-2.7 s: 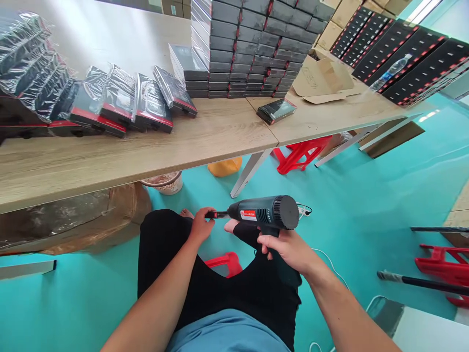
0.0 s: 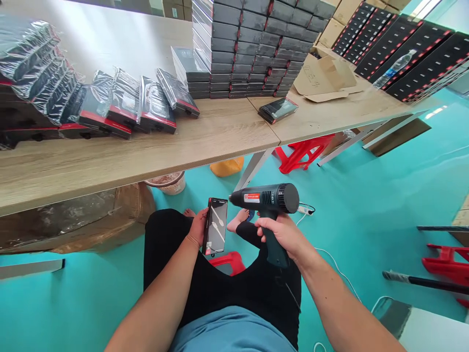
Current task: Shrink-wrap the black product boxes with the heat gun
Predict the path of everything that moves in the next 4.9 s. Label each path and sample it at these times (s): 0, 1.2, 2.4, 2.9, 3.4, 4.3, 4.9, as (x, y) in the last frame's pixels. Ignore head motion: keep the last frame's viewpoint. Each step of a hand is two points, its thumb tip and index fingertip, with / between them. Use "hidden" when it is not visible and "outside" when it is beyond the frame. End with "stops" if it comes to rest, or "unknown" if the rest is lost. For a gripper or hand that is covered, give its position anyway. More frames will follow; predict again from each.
dark teal heat gun: (268, 199) (260, 243) (280, 226) (276, 224) (258, 198) (254, 233) (273, 201)
black product box with cable picture: (216, 226) (216, 222) (207, 217) (208, 217) (215, 226) (217, 224) (213, 220)
left hand: (210, 208)/(222, 212) (209, 205)/(221, 206) (200, 211)/(203, 207) (200, 212)/(201, 209) (210, 214)/(212, 211) (211, 209)/(223, 207) (208, 211)/(213, 209)
right hand: (255, 221)/(254, 224) (268, 272)/(269, 269) (268, 247)/(264, 244) (267, 249)/(263, 246) (252, 224)/(251, 226) (264, 266)/(261, 262) (265, 224)/(263, 225)

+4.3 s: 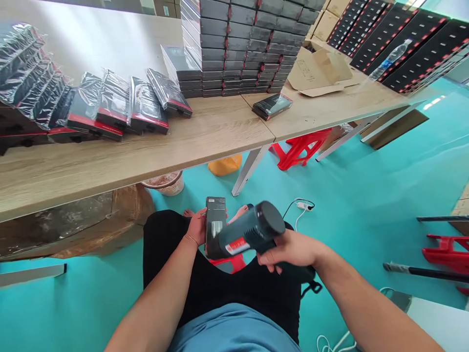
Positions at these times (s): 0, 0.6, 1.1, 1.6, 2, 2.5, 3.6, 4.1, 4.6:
dark teal heat gun: (251, 231) (269, 198) (264, 221) (263, 193) (255, 246) (258, 244) (266, 215) (268, 210) (276, 204)
black product box with cable picture: (215, 223) (212, 219) (207, 216) (216, 224) (209, 223) (210, 221) (219, 225) (219, 216) (219, 221)
left hand: (209, 208)/(221, 206) (207, 210)/(212, 208) (202, 213)/(205, 208) (210, 217)/(213, 212) (206, 209)/(215, 207) (207, 204)/(211, 211) (225, 220)/(222, 210) (221, 221)/(220, 210) (215, 214)/(216, 211)
right hand: (260, 263)/(258, 259) (262, 221)/(260, 222) (257, 243)/(256, 244) (253, 218)/(253, 222) (266, 281)/(266, 277) (257, 280)/(258, 279) (263, 236)/(259, 234) (260, 238)/(258, 237) (270, 226)/(265, 223)

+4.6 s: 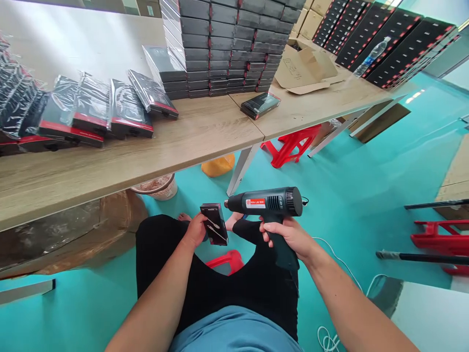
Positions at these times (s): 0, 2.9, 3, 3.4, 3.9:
dark teal heat gun: (270, 203) hidden (276, 221) (299, 223) (294, 215)
black product box with cable picture: (215, 224) (161, 51) stops
black product box with red stripe: (153, 95) (126, 44) (175, 126) (227, 214) (230, 220)
left hand: (210, 217)/(212, 213) (141, 89)/(136, 83) (183, 144)/(181, 135) (226, 219)/(224, 212) (228, 226)/(227, 221)

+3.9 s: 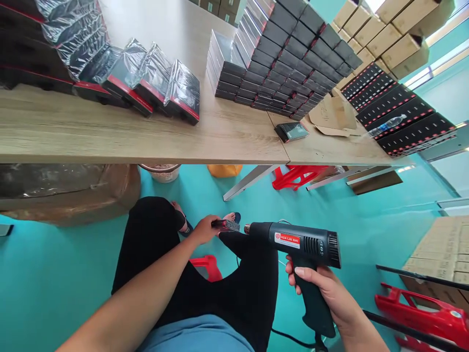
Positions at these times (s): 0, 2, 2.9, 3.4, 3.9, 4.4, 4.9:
dark teal heat gun: (300, 242) (283, 251) (257, 249) (263, 204) (264, 243) (281, 240) (261, 234)
black product box with red stripe: (226, 226) (212, 220) (209, 225) (208, 223) (207, 222) (210, 224) (211, 222)
left hand: (223, 230)/(222, 225) (213, 214)/(224, 215) (214, 208)/(214, 218) unknown
right hand: (294, 265)/(286, 259) (284, 277)/(272, 268) (252, 275)/(249, 275) (256, 222)/(254, 223) (260, 266)/(255, 262) (276, 253)/(270, 246) (257, 253)/(252, 248)

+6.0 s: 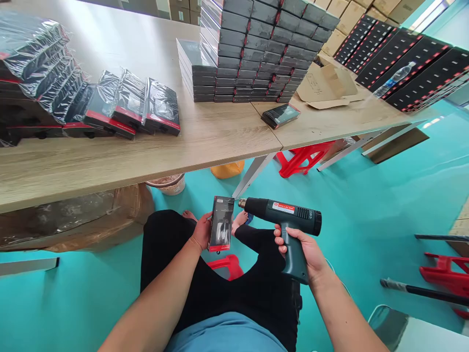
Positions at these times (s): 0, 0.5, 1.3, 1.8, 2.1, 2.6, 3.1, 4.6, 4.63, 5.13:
dark teal heat gun: (289, 214) (267, 211) (274, 218) (246, 243) (267, 198) (260, 233) (281, 224) (265, 241) (263, 242) (263, 247)
black product box with red stripe: (221, 223) (221, 227) (219, 218) (219, 221) (218, 223) (217, 221) (216, 215) (208, 213) (208, 213) (214, 215)
left hand: (215, 212)/(229, 214) (217, 213)/(227, 218) (209, 210)/(217, 210) (213, 212)/(223, 212) (212, 211)/(224, 214) (210, 209)/(224, 210) (205, 207)/(220, 204) (199, 204)/(214, 201) (198, 204)/(214, 201) (204, 206)/(219, 204)
right hand: (284, 229)/(278, 225) (265, 230)/(259, 228) (258, 242)/(255, 239) (254, 266)/(255, 263) (262, 227)/(263, 228) (266, 257)/(267, 256) (272, 253)/(270, 254) (264, 261)/(259, 260) (262, 263)/(256, 262) (254, 272)/(254, 275)

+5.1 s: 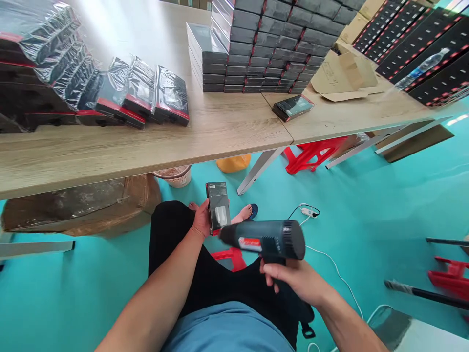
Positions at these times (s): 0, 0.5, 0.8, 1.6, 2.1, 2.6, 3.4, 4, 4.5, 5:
dark teal heat gun: (267, 240) (253, 217) (265, 208) (285, 213) (255, 195) (275, 199) (266, 215) (245, 220) (270, 227) (274, 220)
black product box with red stripe: (218, 207) (220, 214) (220, 213) (221, 210) (220, 218) (222, 211) (215, 206) (220, 207) (215, 204) (207, 207)
left hand: (208, 198)/(223, 196) (215, 205)/(227, 207) (214, 204)/(228, 205) (210, 202)/(224, 199) (214, 204)/(229, 203) (214, 201)/(228, 203) (207, 200)/(221, 195) (215, 202)/(228, 206) (207, 196)/(219, 196) (201, 198)/(206, 200)
right hand: (258, 264)/(257, 267) (256, 249)/(260, 253) (264, 234)/(266, 239) (267, 226)/(265, 227) (250, 216)/(248, 220) (268, 220)/(266, 225) (256, 232)/(252, 233) (249, 242)/(253, 244) (271, 249)/(268, 252) (261, 239)/(256, 237)

